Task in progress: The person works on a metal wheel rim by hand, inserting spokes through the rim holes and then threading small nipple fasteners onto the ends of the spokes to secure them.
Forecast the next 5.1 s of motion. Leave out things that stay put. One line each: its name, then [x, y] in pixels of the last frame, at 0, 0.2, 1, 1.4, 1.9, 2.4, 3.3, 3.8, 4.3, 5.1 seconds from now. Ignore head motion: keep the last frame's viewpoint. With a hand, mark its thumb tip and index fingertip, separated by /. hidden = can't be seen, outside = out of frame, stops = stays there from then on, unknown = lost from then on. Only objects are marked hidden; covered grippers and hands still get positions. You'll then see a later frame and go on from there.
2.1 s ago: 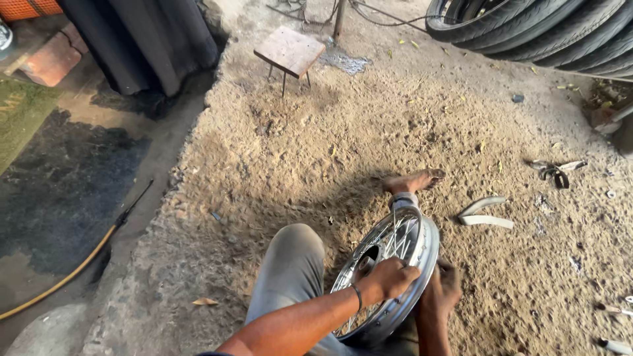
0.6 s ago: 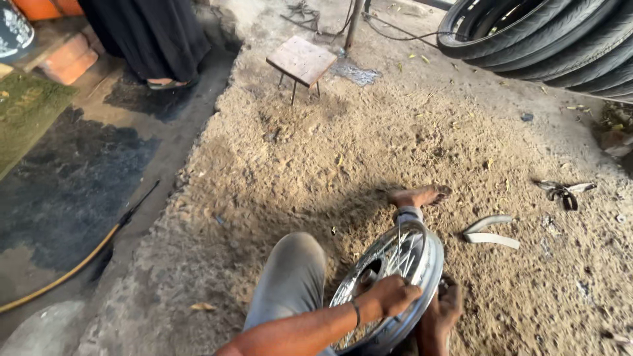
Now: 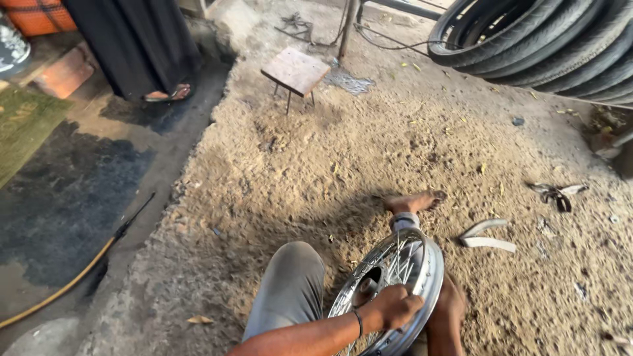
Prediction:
left hand: [419, 295]/[411, 309] [420, 294]/[408, 312] [421, 297]/[409, 314] [423, 295]/[415, 310] [414, 295]/[404, 304] [410, 291]/[402, 307] [408, 286]/[398, 303] [407, 290]/[398, 305] [404, 289]/[400, 303] [389, 288]/[393, 300]
right hand: [442, 282]/[435, 276] [433, 270]/[425, 266] [427, 309]/[430, 295] [432, 276]/[434, 267] [430, 301]/[433, 292] [420, 272]/[418, 262] [427, 296]/[425, 295] [421, 280]/[420, 266] [419, 282]/[417, 272] [417, 288]/[421, 285]

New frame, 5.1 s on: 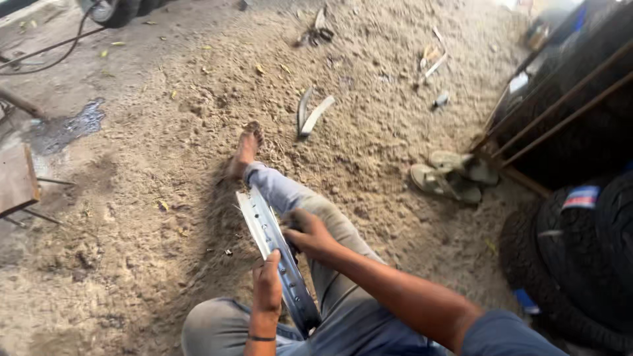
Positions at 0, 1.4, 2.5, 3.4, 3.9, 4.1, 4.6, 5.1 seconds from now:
left hand: [275, 254]/[287, 255] [260, 268]/[266, 255] [279, 255]/[283, 251] [280, 252]/[286, 248] [285, 249]/[288, 245] [285, 248]/[289, 245] [285, 245]/[289, 240] [287, 245]/[289, 236]
right hand: [287, 233]/[288, 227] [310, 289]/[311, 289] [301, 299]/[298, 293] stops

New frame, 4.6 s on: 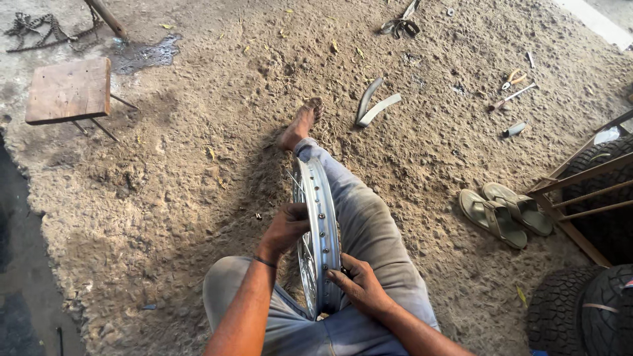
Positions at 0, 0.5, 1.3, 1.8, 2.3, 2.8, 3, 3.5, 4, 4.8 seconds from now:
small metal spoke nipples: [344, 271] [344, 270] [343, 273] hidden hidden hidden hidden hidden [327, 210] [326, 206]
right hand: [330, 272]/[324, 266] [330, 272]/[322, 265] [328, 274]/[323, 269] [327, 221]/[333, 203] [319, 212]/[319, 200] [321, 219]/[323, 208] [323, 219]/[323, 209] [322, 218]/[322, 209] [315, 219]/[318, 211] [317, 217]/[318, 209]

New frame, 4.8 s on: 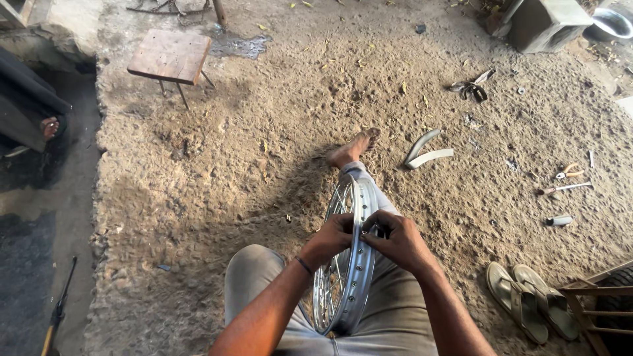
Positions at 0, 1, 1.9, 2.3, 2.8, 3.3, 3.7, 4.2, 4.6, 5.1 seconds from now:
left hand: [363, 240]/[367, 232] [364, 240]/[367, 233] [364, 239]/[369, 231] [365, 240]/[367, 236] [365, 238]/[369, 230] [366, 238]/[371, 229] [367, 239]/[371, 232] [365, 239]/[370, 233] [369, 239]/[372, 233] [349, 213]/[354, 214]
right hand: [366, 237]/[368, 230] [365, 237]/[366, 227] [368, 238]/[372, 228] [369, 239]/[371, 232] [371, 236]/[370, 227] [369, 235]/[369, 228] [370, 235]/[369, 228] [369, 236]/[369, 227] [369, 236]/[369, 228] [360, 213]/[364, 203]

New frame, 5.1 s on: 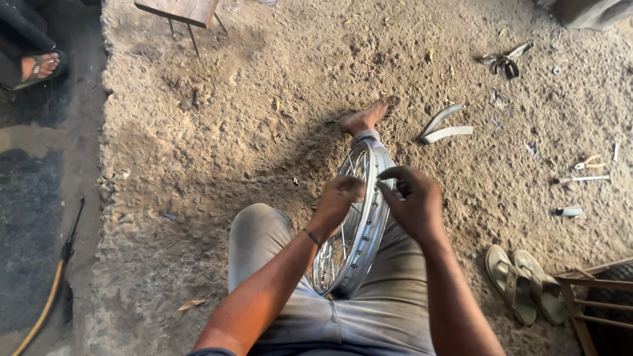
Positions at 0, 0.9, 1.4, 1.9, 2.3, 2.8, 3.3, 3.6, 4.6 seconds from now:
silver spoked wheel rim: [351, 220] [357, 211] [357, 208] [350, 219] [355, 223] [354, 223] [355, 211] stops
left hand: [359, 183]/[364, 184] [338, 177]/[345, 180] [375, 193]/[362, 207] [372, 193]/[357, 206] [374, 194]/[364, 204] [376, 194]/[363, 203] [379, 188]/[366, 192] stops
right hand: [374, 185]/[379, 174] [386, 178]/[389, 171] [414, 208]/[403, 211] [391, 197]/[384, 192] [382, 216]/[380, 213] [393, 207]/[392, 203] [396, 192]/[396, 186] [401, 174]/[399, 172] [396, 177]/[394, 171]

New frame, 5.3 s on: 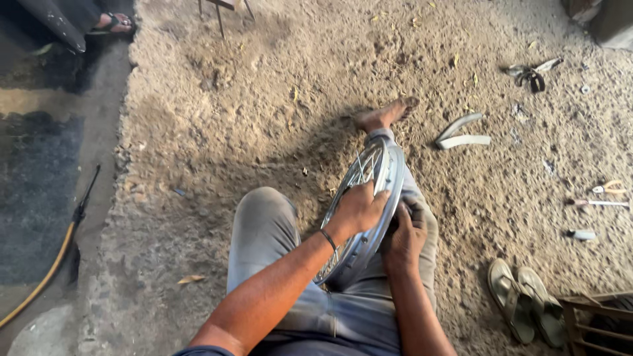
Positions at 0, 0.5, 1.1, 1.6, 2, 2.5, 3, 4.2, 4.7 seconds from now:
silver spoked wheel rim: [362, 214] [366, 200] [364, 204] [362, 204] [371, 209] [367, 208] [372, 211] [372, 209] [367, 203]
left hand: [388, 189]/[375, 193] [393, 188]/[377, 188] [390, 188]/[376, 190] [391, 186]/[376, 186] [397, 191]/[387, 196] [400, 193]/[387, 195] [404, 197]/[391, 202] [401, 194]/[389, 199] [397, 192]/[386, 206]
right hand: [401, 204]/[401, 197] [415, 152]/[417, 141] [398, 201]/[396, 194] [400, 207]/[402, 207] [402, 182]/[402, 171] [407, 217]/[412, 221] [419, 197]/[412, 191] [410, 193]/[406, 186] [400, 222]/[398, 203]

